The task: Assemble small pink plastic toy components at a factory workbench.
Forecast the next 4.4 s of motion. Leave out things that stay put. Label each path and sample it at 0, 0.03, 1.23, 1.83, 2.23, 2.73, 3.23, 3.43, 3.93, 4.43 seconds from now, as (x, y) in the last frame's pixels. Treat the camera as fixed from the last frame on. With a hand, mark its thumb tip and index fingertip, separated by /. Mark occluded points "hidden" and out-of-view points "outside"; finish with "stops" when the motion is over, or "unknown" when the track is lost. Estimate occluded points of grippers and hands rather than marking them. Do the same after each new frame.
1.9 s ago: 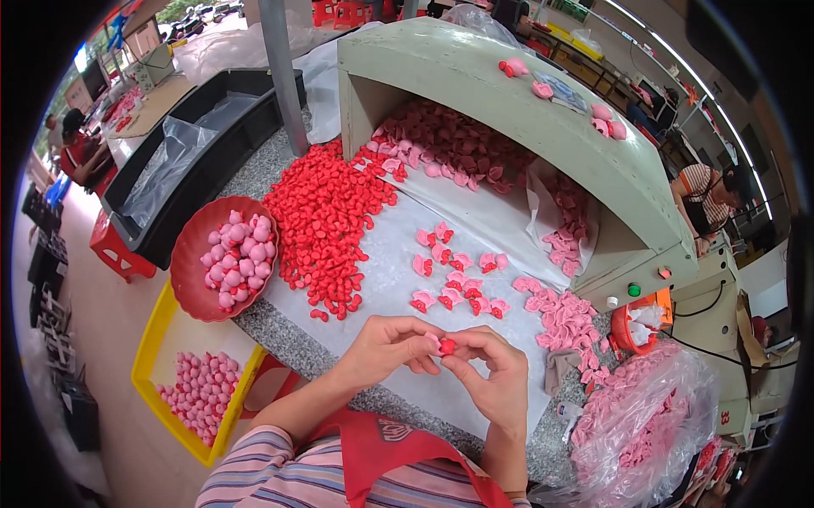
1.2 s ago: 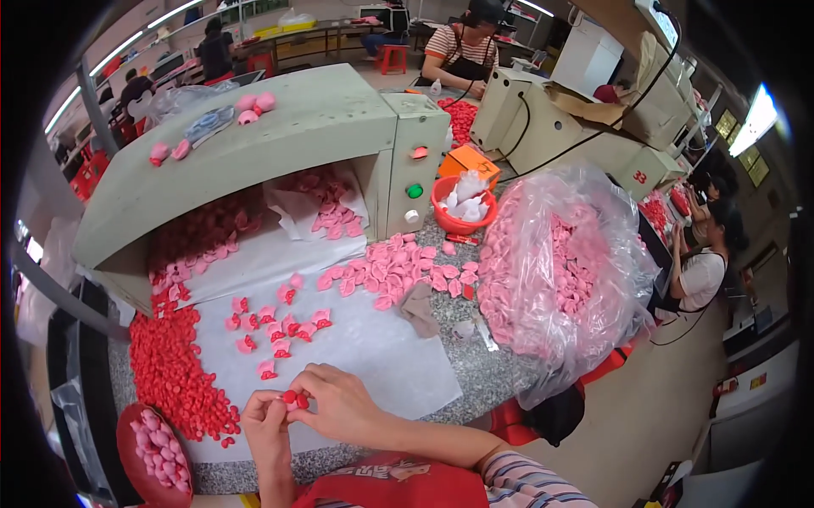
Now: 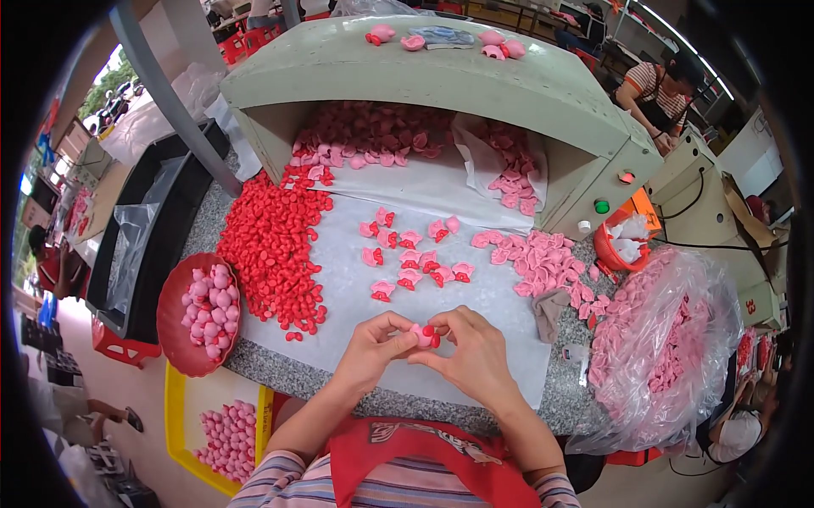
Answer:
pink plastic shell piece: hidden hidden hidden hidden hidden (412, 250) (424, 304) (426, 308) stops
red plastic bow: hidden hidden hidden hidden hidden (462, 280) (443, 311) (454, 312) (445, 309) (437, 317)
left hand: (415, 337)/(416, 330) (414, 335)/(416, 329) (458, 265)/(456, 255) (330, 187)/(331, 182) (404, 171)/(403, 166) (407, 256)/(416, 234) (422, 318)/(427, 290) (424, 318)/(425, 296) (425, 318)/(426, 298) (425, 324)/(421, 305)
right hand: (416, 351)/(439, 338) (416, 350)/(439, 336) (470, 311)/(488, 282) (339, 277)/(328, 262) (342, 301)/(340, 285) (456, 294)/(456, 266) (440, 329)/(440, 301) (447, 327)/(451, 298) (442, 327)/(443, 301) (421, 335)/(435, 316)

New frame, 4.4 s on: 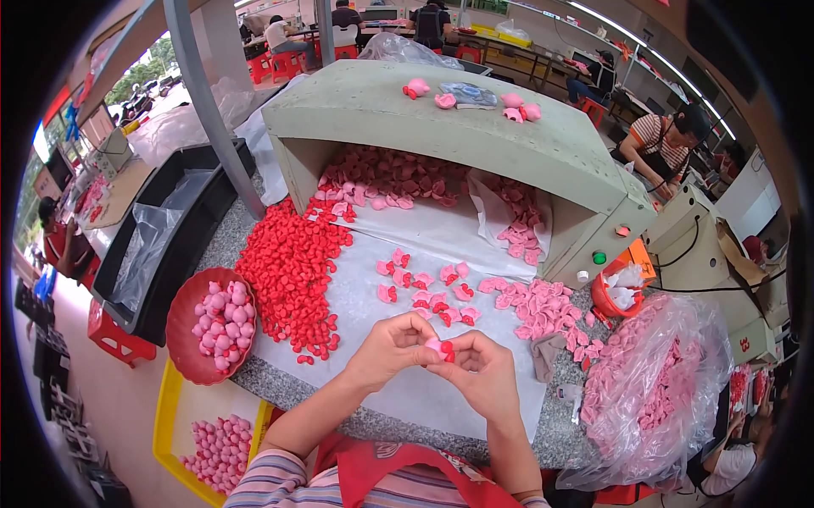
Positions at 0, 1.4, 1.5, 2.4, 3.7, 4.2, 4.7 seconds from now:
pink plastic shell piece: (434, 347) (457, 221) stops
red plastic bow: (446, 351) (463, 222) stops
left hand: (436, 356)/(433, 339) (456, 214)/(459, 206) (459, 202)/(462, 194) (396, 163)/(397, 156) (339, 333)/(339, 316) (370, 343)/(365, 318) (311, 342)/(322, 322)
right hand: (431, 366)/(444, 349) (480, 337)/(490, 322) (470, 340)/(477, 327) (468, 372)/(471, 361) (472, 272)/(483, 271) (371, 327)/(376, 321) (357, 315)/(354, 306)

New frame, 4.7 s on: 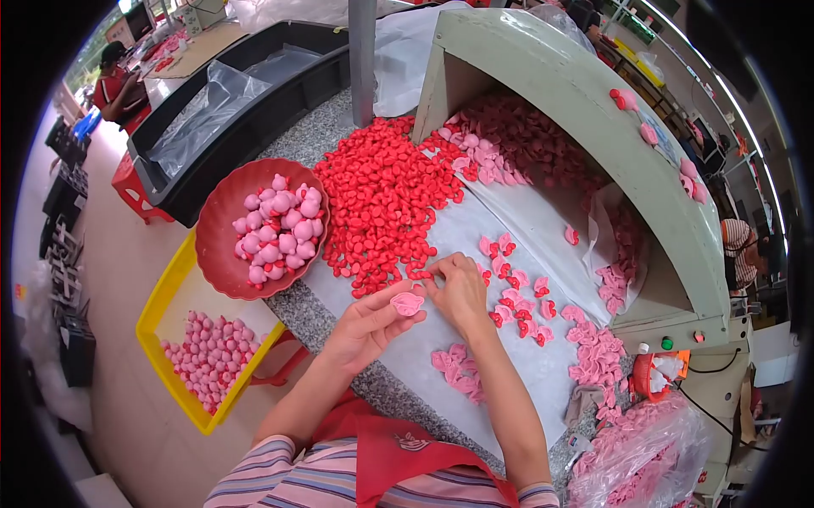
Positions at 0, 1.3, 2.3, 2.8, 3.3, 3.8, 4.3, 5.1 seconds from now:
pink plastic shell piece: (407, 304) (462, 344) (478, 362) (550, 287) (559, 210) stops
red plastic bow: (421, 274) (474, 353) (488, 367) (555, 293) (563, 216) stops
pink plastic shell piece: hidden hidden hidden hidden hidden hidden (505, 245) (491, 365)
red plastic bow: hidden hidden hidden hidden hidden (422, 305) (506, 342) (508, 366)
left hand: (390, 302)/(407, 281) (457, 348)/(457, 335) (467, 360)/(468, 352) (538, 286)/(537, 280) (531, 196)/(540, 183) (500, 184)/(501, 180) (498, 248)/(494, 242) (484, 380)/(507, 345)
right hand: (434, 281)/(435, 270) (455, 366)/(462, 347) (469, 361)/(480, 357) (530, 309)/(563, 292) (459, 322)/(467, 305) (422, 317)/(424, 301) (515, 349)/(513, 328) (516, 373)/(512, 354)

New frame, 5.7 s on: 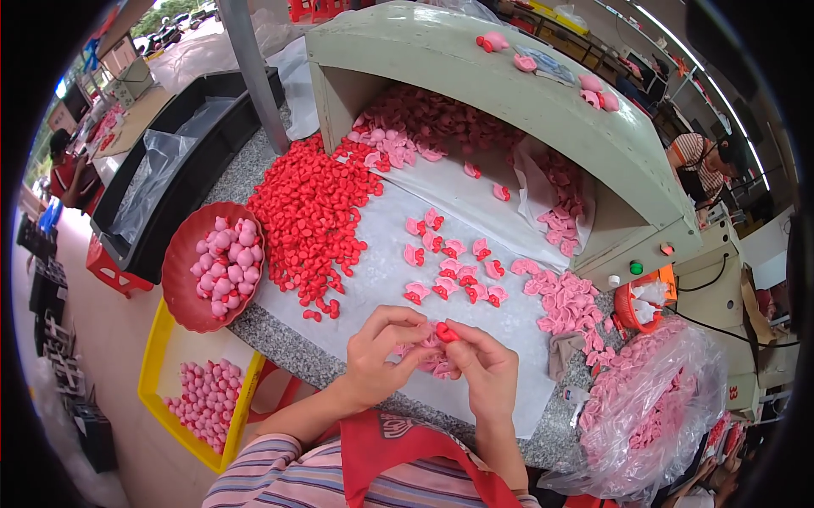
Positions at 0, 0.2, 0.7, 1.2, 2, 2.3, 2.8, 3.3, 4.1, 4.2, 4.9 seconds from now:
pink plastic shell piece: (430, 335) (432, 335) (434, 350) (440, 353) (442, 350) (445, 339) (479, 318) (476, 247) (468, 169) stops
red plastic bow: (445, 331) (444, 341) (451, 353) (455, 358) (454, 358) (459, 342) (490, 326) (476, 173) stops
pink plastic shell piece: hidden hidden hidden hidden hidden hidden hidden hidden hidden (394, 341) (418, 339)
red plastic bow: hidden hidden hidden hidden hidden hidden hidden hidden (376, 263) (416, 297) (443, 348)
left hand: (429, 348)/(426, 326) (431, 353)/(425, 335) (436, 368)/(433, 340) (442, 370)/(437, 341) (436, 353)/(435, 342) (440, 344)/(442, 330) (473, 320)/(476, 311) (467, 179)/(472, 173) (374, 346)/(379, 328) (395, 349)/(399, 327) (412, 335)/(421, 317)
right hand: (453, 342)/(448, 324) (444, 355)/(453, 326) (449, 365)/(456, 345) (455, 367)/(459, 350) (429, 365)/(457, 356) (433, 349)/(460, 337) (465, 326)/(485, 329) (469, 332)/(475, 317) (377, 272)/(381, 265) (423, 305)/(426, 296) (455, 343)/(445, 335)

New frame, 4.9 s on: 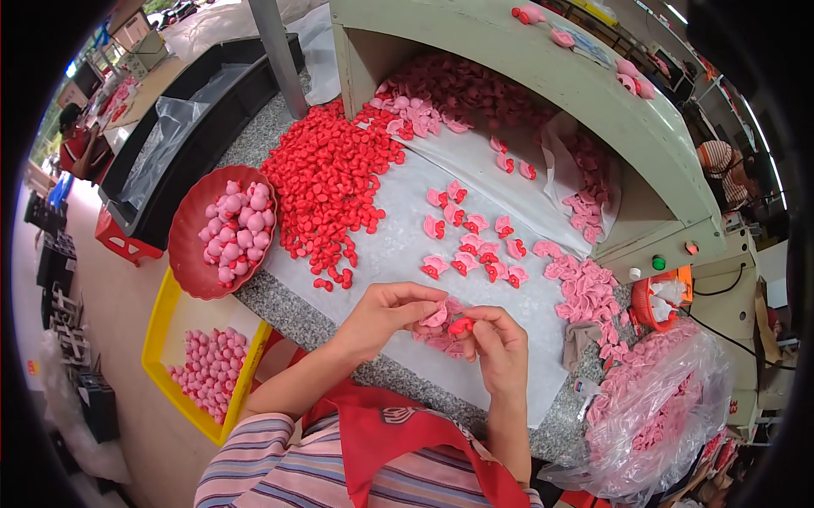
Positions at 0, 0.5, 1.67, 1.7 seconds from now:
pink plastic shell piece: (435, 315) (436, 327) (447, 327) (447, 328)
left hand: (429, 310)/(440, 292) (435, 341)/(452, 307) (436, 321)/(444, 316) (436, 322)/(444, 316)
right hand: (474, 323)/(464, 314) (471, 316)/(456, 309) (435, 339)/(460, 325) (433, 340)/(459, 326)

